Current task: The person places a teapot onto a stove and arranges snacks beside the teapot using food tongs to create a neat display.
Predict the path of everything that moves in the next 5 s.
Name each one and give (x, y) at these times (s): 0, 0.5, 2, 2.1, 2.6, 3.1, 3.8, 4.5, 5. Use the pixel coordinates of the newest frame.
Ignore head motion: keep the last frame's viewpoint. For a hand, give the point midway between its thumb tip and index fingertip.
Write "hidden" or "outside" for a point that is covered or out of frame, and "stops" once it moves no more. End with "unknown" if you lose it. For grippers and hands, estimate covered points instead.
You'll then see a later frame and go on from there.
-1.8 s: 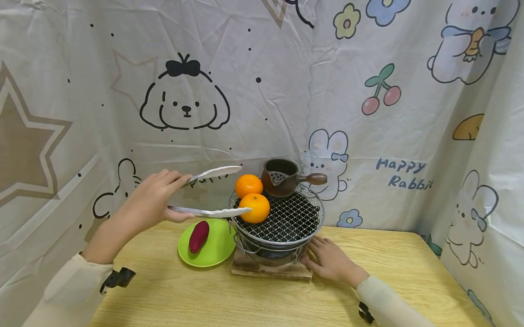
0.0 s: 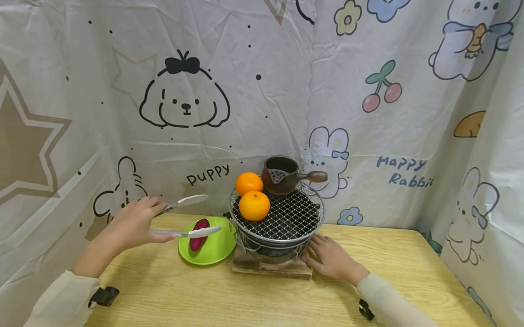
metal tongs with white tips: (170, 220) (169, 225) (171, 235) (171, 236) (173, 240) (174, 243) (177, 243) stops
left hand: (174, 220) (172, 225) (173, 237) (174, 237) (175, 240) (176, 243) (181, 242) stops

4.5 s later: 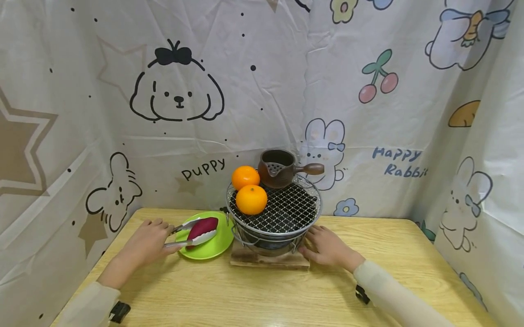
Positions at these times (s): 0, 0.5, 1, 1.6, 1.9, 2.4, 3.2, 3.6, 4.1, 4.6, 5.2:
metal tongs with white tips: (176, 237) (177, 236) (177, 232) (173, 226) (171, 221) (164, 214) (170, 196) (170, 188) (174, 183) (181, 179) (197, 172)
purple sweet potato: (202, 229) (203, 228) (203, 225) (199, 217) (197, 212) (192, 203) (199, 183) (203, 175) (209, 170) (217, 167) (234, 161)
left hand: (179, 238) (180, 238) (180, 233) (175, 226) (171, 222) (166, 215) (170, 198) (171, 191) (174, 187) (184, 183) (200, 175)

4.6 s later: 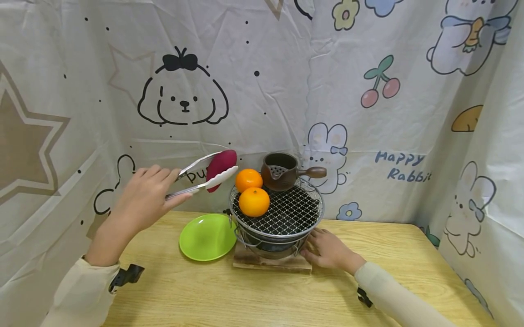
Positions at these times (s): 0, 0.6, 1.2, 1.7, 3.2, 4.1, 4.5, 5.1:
metal tongs with white tips: (186, 181) (201, 174) (224, 169) (241, 170) (266, 181) (270, 189) (270, 193) (272, 195)
purple sweet potato: (221, 169) (238, 163) (258, 159) (274, 163) (293, 180) (295, 189) (294, 193) (294, 197)
left hand: (189, 184) (204, 177) (224, 172) (238, 174) (259, 183) (264, 190) (264, 194) (265, 196)

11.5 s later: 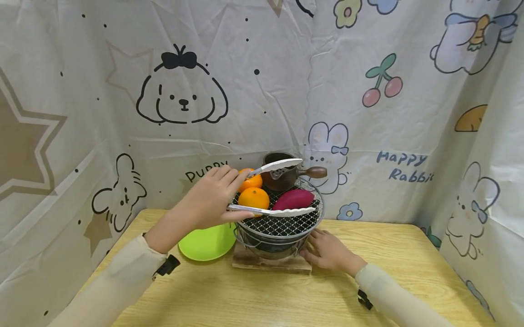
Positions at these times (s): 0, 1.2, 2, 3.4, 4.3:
metal tongs with white tips: (256, 191) (191, 185) (172, 201) (153, 219) (156, 225)
left hand: (251, 192) (189, 189) (171, 202) (152, 224) (152, 227)

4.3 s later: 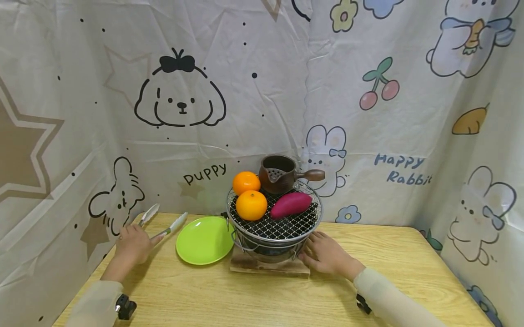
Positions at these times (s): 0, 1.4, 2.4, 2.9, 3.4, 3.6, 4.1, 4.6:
left hand: (150, 230) (152, 238) (155, 240) stops

